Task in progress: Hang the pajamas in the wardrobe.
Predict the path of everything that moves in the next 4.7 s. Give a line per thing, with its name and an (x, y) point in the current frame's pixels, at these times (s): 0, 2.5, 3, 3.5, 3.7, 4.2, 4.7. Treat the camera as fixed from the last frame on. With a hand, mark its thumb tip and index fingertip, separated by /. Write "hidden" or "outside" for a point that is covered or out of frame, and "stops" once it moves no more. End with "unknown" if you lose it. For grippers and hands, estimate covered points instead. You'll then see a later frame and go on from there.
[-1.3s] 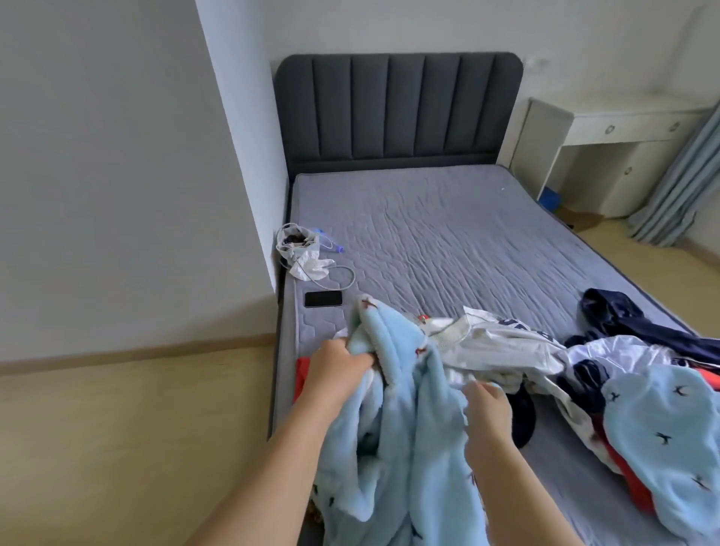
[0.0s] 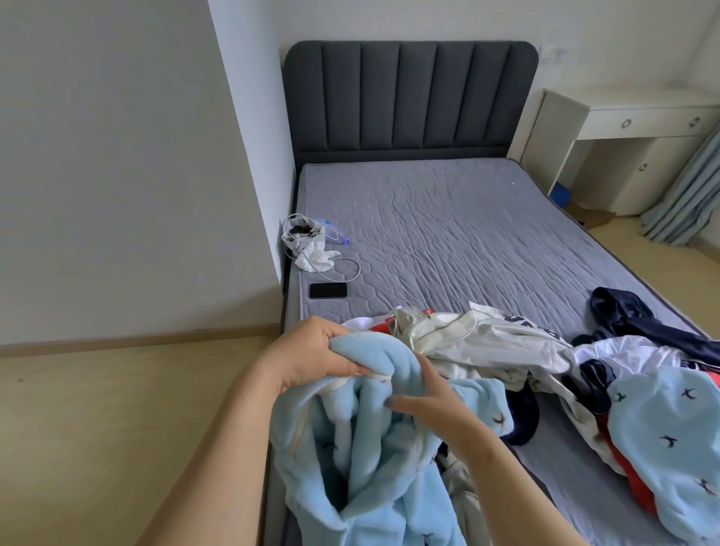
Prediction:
light blue fleece pajama top: (377, 445) outside hidden hidden hidden hidden hidden
right hand: (384, 400)/(388, 361) outside unknown

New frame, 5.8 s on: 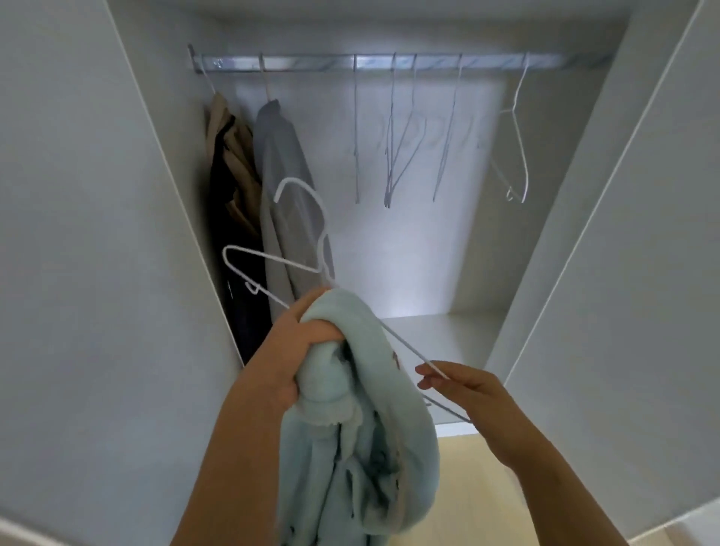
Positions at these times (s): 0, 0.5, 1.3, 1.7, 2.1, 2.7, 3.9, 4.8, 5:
light blue fleece pajama top: (354, 422) (481, 475) (445, 476) (393, 473) (429, 471) (503, 494) (445, 477) (460, 518) (468, 518)
white wire hanger: (332, 293) (429, 344) (541, 417) (539, 404) (527, 432) (545, 431) (508, 344) (393, 383) (400, 390)
left hand: (334, 330)/(340, 293) (402, 345)/(431, 350) (387, 358)/(383, 357) (313, 359)/(297, 371) (417, 359)/(419, 348) (553, 401)/(506, 355) (495, 359)/(449, 318) (351, 391)/(359, 389) (379, 396)/(389, 380)
right hand: (430, 373)/(414, 368) (560, 430)/(550, 434) (566, 368)/(559, 401) (583, 361)/(619, 402) (525, 379)/(560, 418) (551, 385)/(574, 417) (474, 445)/(470, 434) (604, 362)/(540, 389) (575, 367)/(578, 412)

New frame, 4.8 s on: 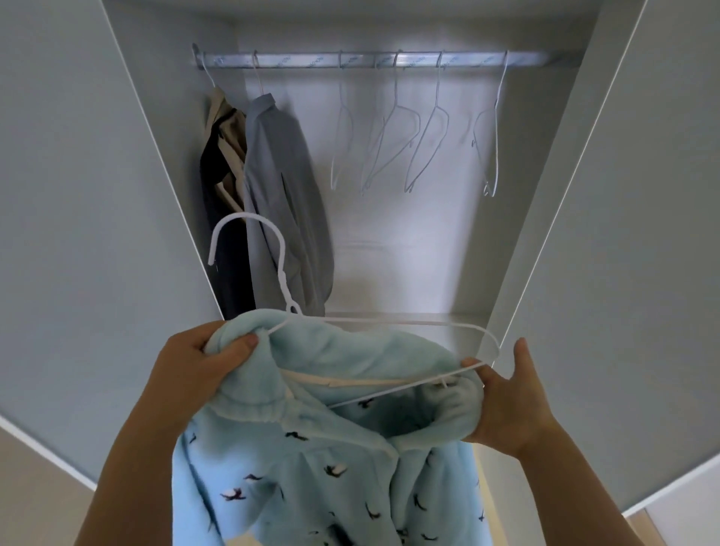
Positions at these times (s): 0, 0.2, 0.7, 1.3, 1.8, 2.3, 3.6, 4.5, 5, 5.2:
light blue fleece pajama top: (338, 450) (337, 447) (330, 421) (328, 429) (324, 449) (354, 429) (395, 435) (360, 442) (359, 449) (383, 436)
white wire hanger: (309, 338) (310, 340) (293, 335) (300, 344) (327, 354) (327, 329) (409, 317) (369, 313) (371, 322) (422, 306)
left hand: (256, 332)/(255, 326) (266, 332)/(276, 319) (251, 315)/(259, 287) (283, 307)/(261, 271) (317, 330)/(305, 286) (321, 305)/(303, 271) (385, 426)/(403, 388) (330, 306)/(328, 340) (335, 293)/(334, 321) (350, 320)/(349, 330)
right hand: (515, 340)/(452, 360) (487, 342)/(473, 378) (458, 354)/(457, 362) (457, 358)/(439, 369) (440, 340)/(448, 331) (434, 324)/(435, 301) (447, 368)/(449, 374) (388, 348)/(385, 349) (376, 366)/(391, 380) (428, 341)/(437, 364)

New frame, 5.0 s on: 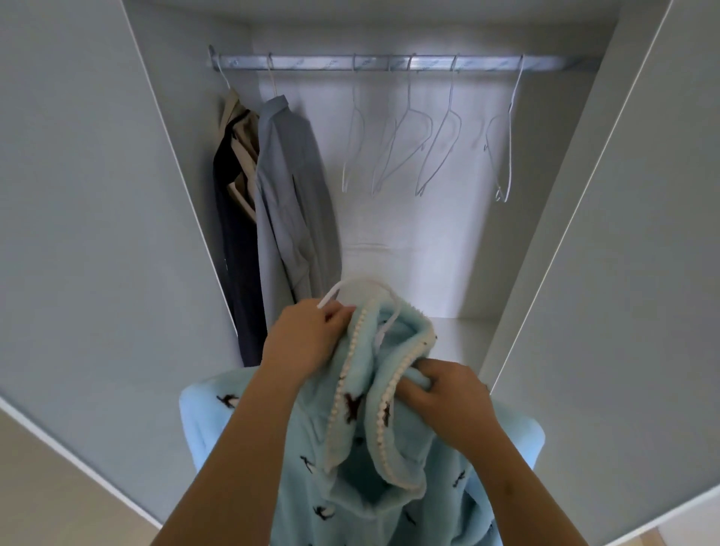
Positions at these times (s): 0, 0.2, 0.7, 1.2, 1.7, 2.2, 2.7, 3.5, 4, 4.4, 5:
light blue fleece pajama top: (366, 456) (391, 443) (398, 420) (418, 400) (362, 345) (330, 279) (345, 225) (330, 219) (320, 237) stops
white wire hanger: (382, 329) (435, 314) (440, 306) (429, 283) (333, 207) (289, 145) (296, 88) (299, 89) (299, 95) (299, 95) hidden
left hand: (345, 297)/(343, 325) (360, 325)/(358, 335) (360, 286)/(356, 273) (320, 308)/(327, 306) (270, 252)/(278, 250) (255, 169)/(258, 162) (275, 148)/(273, 138) (266, 159)/(273, 136) (253, 191)/(259, 172) (265, 243)/(269, 234) (309, 451)/(318, 444)
right hand: (384, 372)/(399, 386) (437, 348)/(447, 372) (443, 338)/(442, 363) (429, 320)/(426, 323) (337, 278)/(327, 266) (286, 196)/(291, 195) (303, 139)/(297, 132) (301, 153)/(306, 139) (286, 194)/(297, 183) (294, 253)/(296, 244) (339, 463)/(332, 455)

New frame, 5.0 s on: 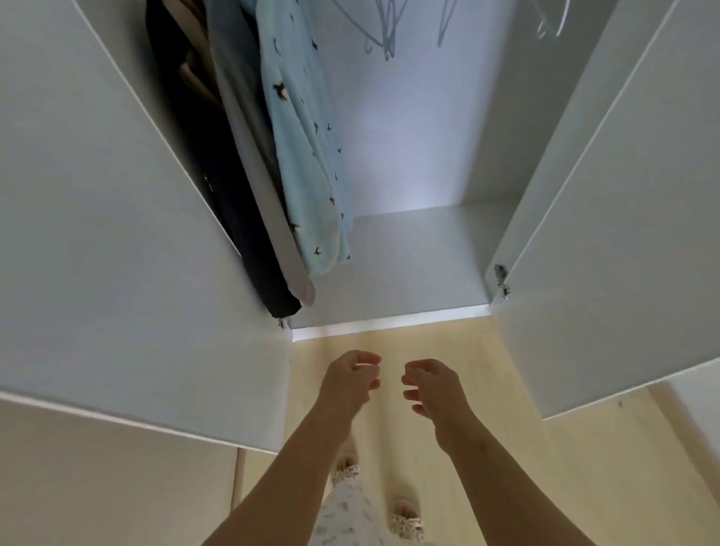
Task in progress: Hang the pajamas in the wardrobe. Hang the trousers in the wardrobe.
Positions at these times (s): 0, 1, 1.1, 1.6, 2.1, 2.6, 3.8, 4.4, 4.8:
left hand: (376, 368)/(384, 360) outside outside unknown
right hand: (409, 373)/(401, 368) outside outside unknown

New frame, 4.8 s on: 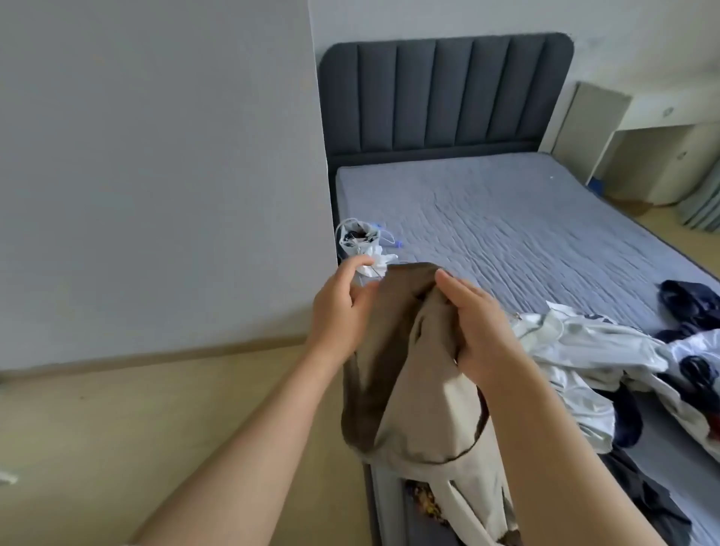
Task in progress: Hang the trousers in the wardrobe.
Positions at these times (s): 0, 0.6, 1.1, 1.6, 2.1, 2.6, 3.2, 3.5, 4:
khaki trousers: (428, 394) (440, 425) (382, 441) outside outside outside outside outside hidden
left hand: (374, 280)/(381, 267) (413, 332)/(403, 326) (298, 346)/(306, 338) outside outside unknown
right hand: (429, 274)/(426, 291) (413, 269)/(401, 273) (360, 312)/(354, 321) (52, 417)/(61, 463) outside unknown

